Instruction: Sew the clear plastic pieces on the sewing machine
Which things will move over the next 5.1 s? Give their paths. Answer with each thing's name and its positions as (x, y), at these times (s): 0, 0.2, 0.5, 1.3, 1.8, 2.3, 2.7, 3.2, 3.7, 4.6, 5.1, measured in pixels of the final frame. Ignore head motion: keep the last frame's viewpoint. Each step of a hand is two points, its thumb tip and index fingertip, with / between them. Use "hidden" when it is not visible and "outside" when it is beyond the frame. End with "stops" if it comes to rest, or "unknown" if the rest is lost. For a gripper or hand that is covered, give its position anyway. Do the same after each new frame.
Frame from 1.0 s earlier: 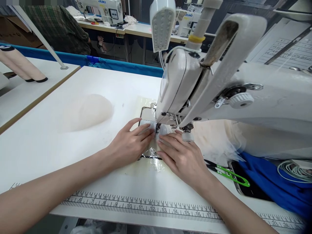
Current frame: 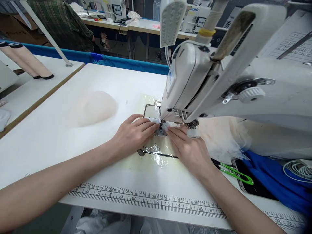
sheer translucent piece: (159, 125) (164, 151) (164, 163) hidden outside (75, 106) (76, 106) (85, 108) hidden hidden hidden
sheer translucent piece: hidden hidden hidden hidden hidden hidden hidden hidden hidden (172, 182) (159, 180)
left hand: (153, 131)/(161, 125) (157, 145)/(159, 146) (153, 141)/(145, 147) (143, 174)/(154, 132) (54, 106)/(73, 110) (85, 94)/(88, 91) (79, 99)/(84, 90) unknown
right hand: (172, 137)/(164, 133) (167, 157)/(166, 154) (167, 168)/(162, 153) (157, 179)/(142, 161) (95, 140)/(89, 118) (112, 104)/(104, 93) (111, 105)/(105, 93) (177, 148)/(164, 145) (241, 127)/(231, 126) (177, 152)/(181, 160) (160, 154)/(161, 150)

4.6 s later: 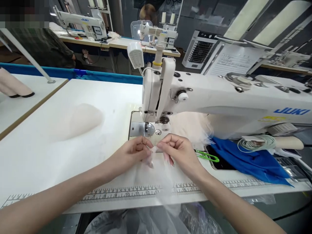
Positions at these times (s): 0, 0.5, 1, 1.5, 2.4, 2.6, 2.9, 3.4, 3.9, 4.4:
sheer translucent piece: (155, 168) (146, 170) (144, 159) (144, 155) (143, 155) (143, 155) (143, 154) (144, 159) (147, 153) (146, 151)
left hand: (154, 150)/(153, 150) (145, 150)/(143, 146) (143, 141)/(140, 137) (138, 141)/(143, 143) (139, 141)/(146, 140) (139, 140)/(144, 140) (141, 142)/(139, 143) (141, 148)/(144, 152) (139, 145)/(145, 143) (139, 143)/(149, 139)
right hand: (156, 143)/(161, 150) (144, 148)/(146, 146) (147, 142)/(148, 145) (147, 142)/(146, 141) (148, 144)/(146, 141) (148, 144)/(145, 142) (148, 141)/(144, 144) (151, 151)/(147, 155) (148, 137)/(147, 141) (152, 139)/(148, 135)

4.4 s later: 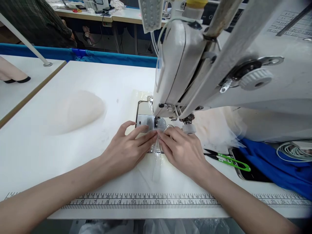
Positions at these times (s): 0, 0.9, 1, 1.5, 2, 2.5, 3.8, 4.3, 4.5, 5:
sheer translucent piece: (156, 153) (158, 146) (158, 145) (158, 141) (156, 141) (161, 134) (158, 136) (158, 134) (160, 130) (158, 135)
left hand: (148, 143)/(159, 139) (154, 141)/(159, 130) (154, 141)/(159, 130) (153, 140)/(158, 130) (144, 148)/(145, 151) (149, 134)/(154, 139) (151, 142)/(160, 135) (150, 134)/(153, 136) (151, 130)/(154, 133) (153, 140)/(158, 137)
right hand: (164, 139)/(158, 133) (164, 133)/(162, 126) (164, 133)/(162, 125) (166, 131)/(163, 123) (174, 155)/(174, 163) (176, 134)/(167, 134) (168, 139)/(161, 139) (165, 134)/(161, 134) (167, 128)/(163, 128) (167, 139)/(161, 140)

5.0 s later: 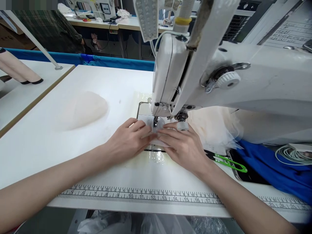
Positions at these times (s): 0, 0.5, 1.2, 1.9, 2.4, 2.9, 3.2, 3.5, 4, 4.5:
sheer translucent piece: (156, 133) (155, 131) (154, 127) (154, 125) (154, 125) (155, 125) (152, 128) (156, 134) stops
left hand: (151, 138)/(156, 135) (149, 136)/(156, 132) (147, 133)/(154, 133) (148, 129)/(155, 127) (148, 129)/(155, 125) (150, 129)/(155, 125) (154, 134)/(145, 136) (150, 133)/(151, 133) (153, 139)/(156, 132) (156, 143)/(156, 131)
right hand: (164, 138)/(159, 139) (165, 137)/(158, 136) (164, 135)/(158, 134) (163, 132)/(158, 129) (164, 131)/(157, 129) (167, 130)/(160, 130) (171, 132)/(159, 128) (169, 136)/(160, 137) (162, 132)/(162, 126) (162, 132)/(160, 124)

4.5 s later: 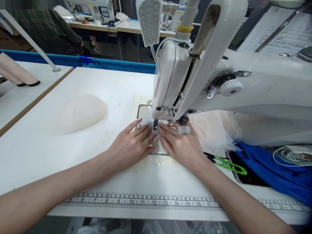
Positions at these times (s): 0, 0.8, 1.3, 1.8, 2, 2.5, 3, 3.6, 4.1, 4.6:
sheer translucent piece: (156, 135) (155, 138) (154, 138) (153, 135) (154, 134) (154, 133) (154, 131) (152, 126) (153, 123) (149, 150)
left hand: (156, 146)/(156, 134) (151, 155)/(153, 145) (149, 149)/(154, 142) (148, 145)/(154, 138) (149, 145)/(155, 138) (149, 146)/(156, 139) (152, 145)/(155, 137) (152, 138)/(155, 128) (148, 130)/(150, 122) (153, 152)/(149, 146)
right hand: (162, 135)/(160, 127) (160, 150)/(158, 141) (163, 147)/(157, 146) (164, 143)/(157, 143) (165, 142)/(156, 141) (163, 142)/(157, 140) (159, 142)/(157, 138) (159, 138)/(158, 132) (163, 137)/(162, 132) (162, 153)/(154, 162)

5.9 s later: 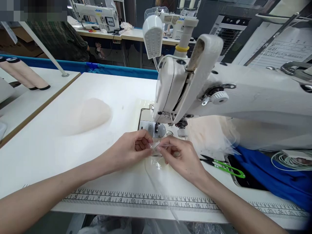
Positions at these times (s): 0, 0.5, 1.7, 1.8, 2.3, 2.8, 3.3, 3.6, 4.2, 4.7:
sheer translucent piece: (156, 164) (157, 163) (157, 163) (157, 166) (158, 156) (157, 150) (157, 145) stops
left hand: (154, 149)/(152, 148) (153, 148)/(158, 152) (153, 150)/(150, 156) (154, 153)/(148, 160) (152, 150)/(155, 149) (153, 146)/(159, 142) (154, 145)/(157, 139) (155, 144)/(158, 138) (155, 142)/(157, 135) (150, 148)/(158, 140)
right hand: (159, 147)/(158, 149) (161, 149)/(159, 148) (164, 149)/(162, 153) (163, 149)/(162, 156) (161, 141)/(158, 145) (163, 142)/(159, 138) (162, 139)/(160, 132) (162, 138)/(160, 131) (162, 137)/(160, 129) (161, 155)/(162, 150)

